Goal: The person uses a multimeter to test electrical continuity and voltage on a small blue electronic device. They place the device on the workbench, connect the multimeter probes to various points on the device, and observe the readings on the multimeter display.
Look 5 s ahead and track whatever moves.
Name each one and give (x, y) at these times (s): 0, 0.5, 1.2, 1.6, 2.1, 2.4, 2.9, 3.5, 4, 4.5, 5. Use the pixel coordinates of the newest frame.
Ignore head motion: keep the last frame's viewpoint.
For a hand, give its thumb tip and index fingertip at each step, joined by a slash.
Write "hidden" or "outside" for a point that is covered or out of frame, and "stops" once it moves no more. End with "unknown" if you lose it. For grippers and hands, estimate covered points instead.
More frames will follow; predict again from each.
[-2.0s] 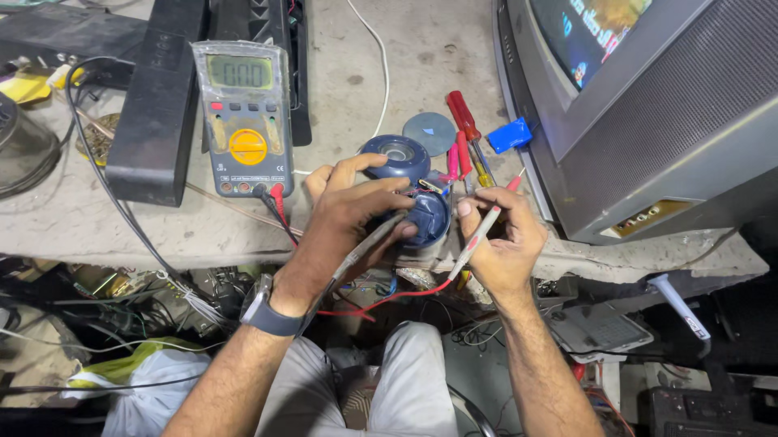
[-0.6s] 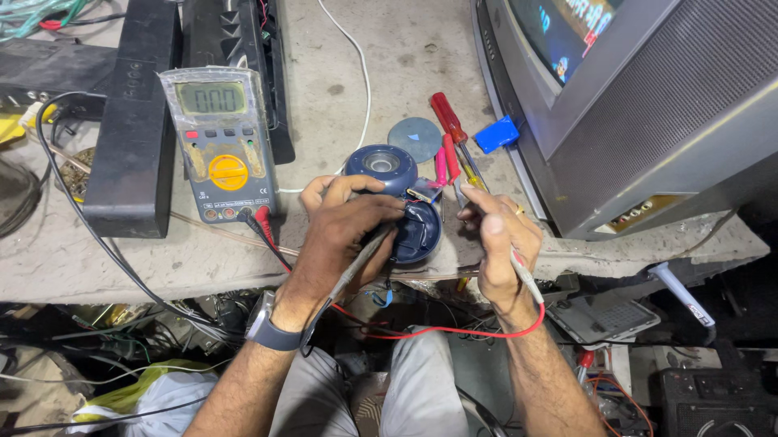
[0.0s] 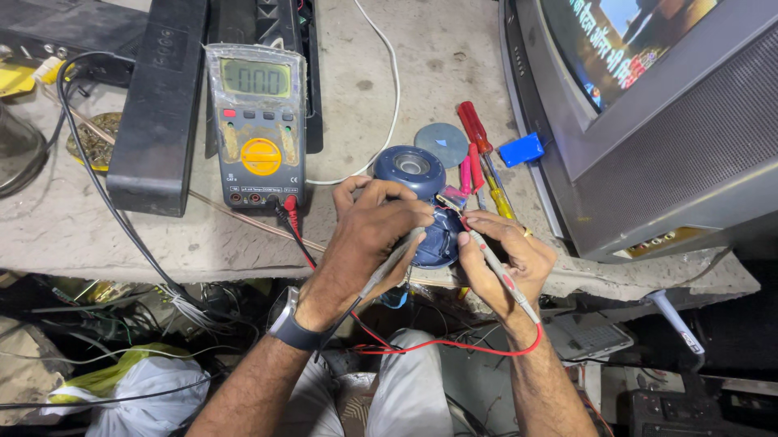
multimeter probe with red lead: (495, 263) (488, 195) (545, 194) (570, 208) (578, 200) (594, 195) (595, 193) (589, 193) (594, 193) (615, 193) (622, 180)
multimeter probe with black lead: (391, 261) (404, 187) (465, 188) (492, 204) (508, 194) (523, 188) (524, 186) (521, 183) (529, 185) (551, 185) (557, 174)
small blue round speaker with opened casing: (430, 209) (428, 144) (493, 147) (517, 161) (525, 155) (540, 150) (545, 144) (550, 148) (555, 150) (570, 149) (575, 138)
left hand: (420, 237)/(429, 223) (423, 169)/(432, 156) (486, 174)/(496, 158) (514, 189)/(524, 175) (528, 180)/(536, 167) (544, 176)/(555, 163) (546, 170)/(558, 154) (542, 169)/(550, 153) (550, 172)/(561, 157) (565, 174)/(576, 160) (574, 164)/(584, 151)
right hand: (464, 235)/(473, 221) (461, 169)/(468, 155) (520, 171)/(528, 157) (544, 185)/(553, 172) (551, 178)/(560, 165) (567, 172)/(576, 158) (568, 169)/(576, 156) (565, 167)/(572, 157) (572, 170)/(578, 159) (589, 170)/(595, 159) (597, 159)/(604, 147)

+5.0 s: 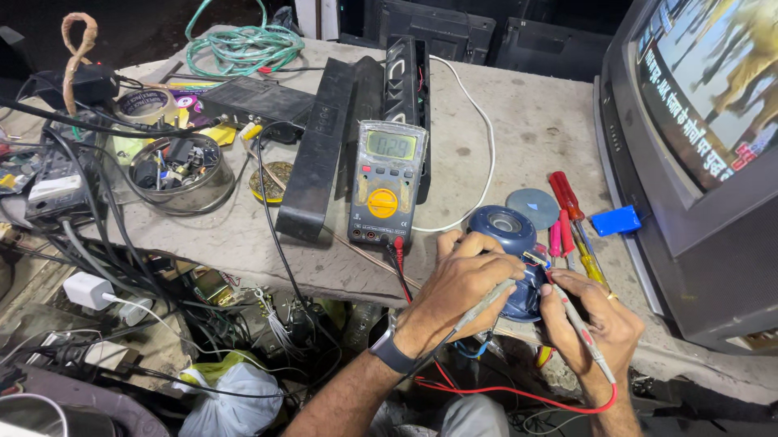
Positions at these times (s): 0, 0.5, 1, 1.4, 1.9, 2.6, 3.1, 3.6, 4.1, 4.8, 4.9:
multimeter probe with red lead: (581, 328) (599, 332) (610, 334) (625, 340) (643, 352) (656, 373) (666, 395) (670, 390) (681, 395) outside outside
multimeter probe with black lead: (484, 303) (497, 305) (506, 307) (518, 312) (532, 322) (539, 343) (543, 357) (549, 354) (557, 357) (562, 406) (558, 410)
small blue round speaker with opened casing: (515, 259) (530, 259) (540, 259) (552, 263) (567, 271) (577, 288) (584, 301) (588, 297) (596, 302) (609, 342) (606, 345)
left hand: (510, 293)/(519, 279) (525, 293)/(534, 277) (535, 295)/(544, 280) (548, 300)/(557, 286) (563, 310)/(574, 295) (574, 330)/(583, 314) (575, 345)/(584, 330) (583, 340)/(594, 324) (593, 344)/(603, 329) (600, 391)/(612, 372) (596, 394)/(608, 376)
right hand: (548, 290)/(560, 275) (562, 291)/(573, 276) (572, 291)/(585, 275) (585, 297)/(597, 282) (601, 306)/(613, 290) (614, 324)/(627, 310) (619, 339)/(632, 325) (625, 335)/(639, 320) (634, 338)/(648, 322) (643, 379)/(659, 369) (639, 384)/(653, 372)

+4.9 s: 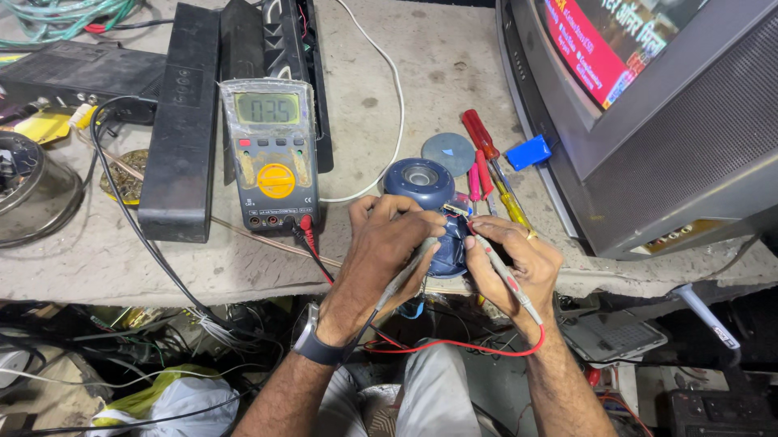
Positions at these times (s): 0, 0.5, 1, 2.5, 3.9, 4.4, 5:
multimeter probe with red lead: (507, 276) (504, 280) (504, 266) (547, 261) (527, 298) (511, 304) (500, 304)
multimeter probe with black lead: (405, 272) (404, 279) (411, 261) (454, 255) (428, 297) (406, 303) (397, 298)
small blue round speaker with opened casing: (440, 214) (438, 219) (435, 206) (476, 202) (460, 232) (446, 240) (435, 241)
left hand: (434, 253)/(437, 234) (433, 259)/(438, 241) (435, 241)/(440, 225) (477, 239)/(484, 221) (460, 272)/(464, 251) (444, 279)/(442, 257) (430, 275)/(434, 257)
right hand: (471, 240)/(479, 227) (468, 247)/(475, 231) (468, 232)/(478, 217) (509, 227)/(519, 212) (490, 257)/(500, 246) (474, 263)/(483, 251) (464, 263)/(472, 251)

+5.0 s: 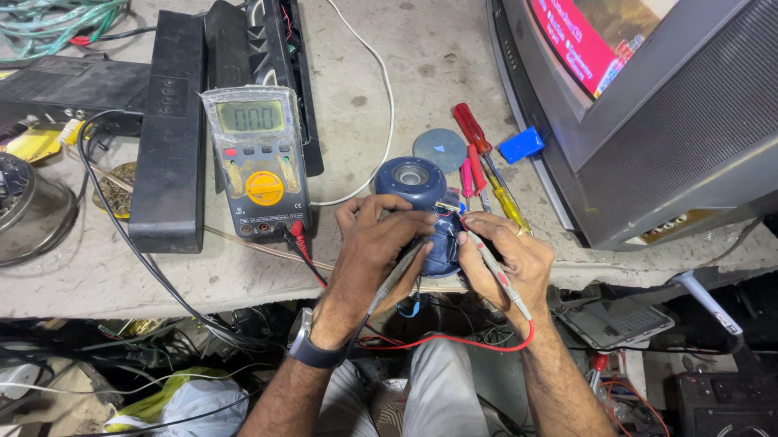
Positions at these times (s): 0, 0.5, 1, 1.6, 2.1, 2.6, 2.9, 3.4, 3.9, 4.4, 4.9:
multimeter probe with red lead: (498, 273) (498, 264) (502, 260) (497, 263) (493, 258) (498, 258) (495, 263) (499, 265) stops
multimeter probe with black lead: (397, 272) (402, 264) (407, 262) (400, 263) (394, 253) (400, 250) (397, 255) (402, 259) stops
left hand: (429, 248)/(432, 229) (433, 243)/(434, 223) (437, 240)/(436, 223) (434, 241)/(433, 224) (436, 238)/(433, 216) (443, 242)/(436, 215) (440, 246)/(435, 219) (445, 252)/(437, 223) (449, 255)/(438, 224) (448, 253)/(439, 225) (443, 247)/(438, 224)

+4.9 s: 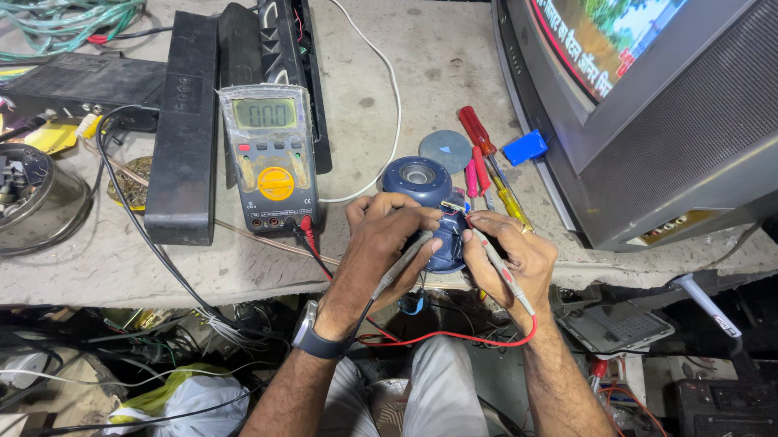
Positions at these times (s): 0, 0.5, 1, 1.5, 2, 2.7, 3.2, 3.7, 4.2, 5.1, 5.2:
multimeter probe with red lead: (502, 269) (503, 268) (508, 255) (524, 252) (533, 257) (537, 265) (538, 269) (609, 209) (602, 219) (598, 234) (592, 232)
multimeter probe with black lead: (402, 261) (403, 259) (413, 248) (430, 244) (437, 250) (438, 257) (428, 243) (487, 247) (489, 234) (460, 232) (456, 231)
small blue round speaker with opened casing: (438, 214) (438, 212) (442, 202) (456, 198) (464, 202) (468, 208) (488, 202) (532, 205) (546, 193) (510, 199) (506, 199)
left hand: (442, 248)/(436, 223) (439, 245)/(440, 225) (441, 234)/(444, 216) (456, 233)/(460, 214) (464, 238)/(468, 220) (467, 243)/(473, 226) (469, 229)/(476, 215) (523, 228)/(528, 213) (518, 221)/(526, 207) (481, 224)/(477, 217) (475, 225)/(472, 217)
right hand: (467, 234)/(476, 222) (468, 234)/(475, 220) (473, 223)/(481, 209) (488, 220)/(497, 205) (497, 225)/(504, 209) (500, 230)/(509, 216) (518, 241)/(538, 226) (565, 195)/(566, 177) (569, 191)/(567, 176) (574, 198)/(593, 175) (570, 205)/(592, 168)

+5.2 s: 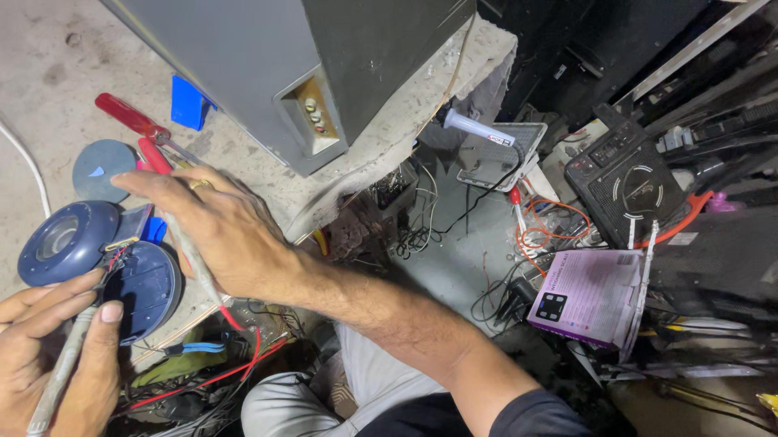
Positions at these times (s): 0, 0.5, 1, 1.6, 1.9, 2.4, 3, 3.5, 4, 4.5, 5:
multimeter probe with red lead: (194, 261) (241, 109) stops
multimeter probe with black lead: (66, 362) (116, 347) (164, 299) (176, 312) (251, 290) (262, 290) (260, 264) (245, 258) (237, 258) (261, 235) (263, 237)
small blue round speaker with opened casing: (109, 267) (159, 244) (170, 210) (153, 196) (174, 179) (179, 172) (178, 167) (167, 157) (161, 153) (173, 147) (177, 149)
left hand: (111, 319)/(91, 318) (162, 284)/(140, 277) (195, 239)/(169, 225) (138, 241)/(104, 219) (206, 230)/(124, 209) (218, 220)/(136, 201) (204, 210)/(143, 192) (186, 209)/(124, 186) (178, 207)/(120, 185) (204, 203)/(118, 167) (212, 216)/(117, 171)
right hand: (167, 232)/(124, 181) (203, 155)/(160, 107) (246, 134)/(227, 111) (284, 170)/(266, 141) (307, 189)/(287, 155) (310, 194)/(291, 162) (304, 191)/(283, 182) (292, 188)/(276, 178) (293, 182)/(277, 172) (304, 173)/(286, 163) (309, 174)/(290, 164)

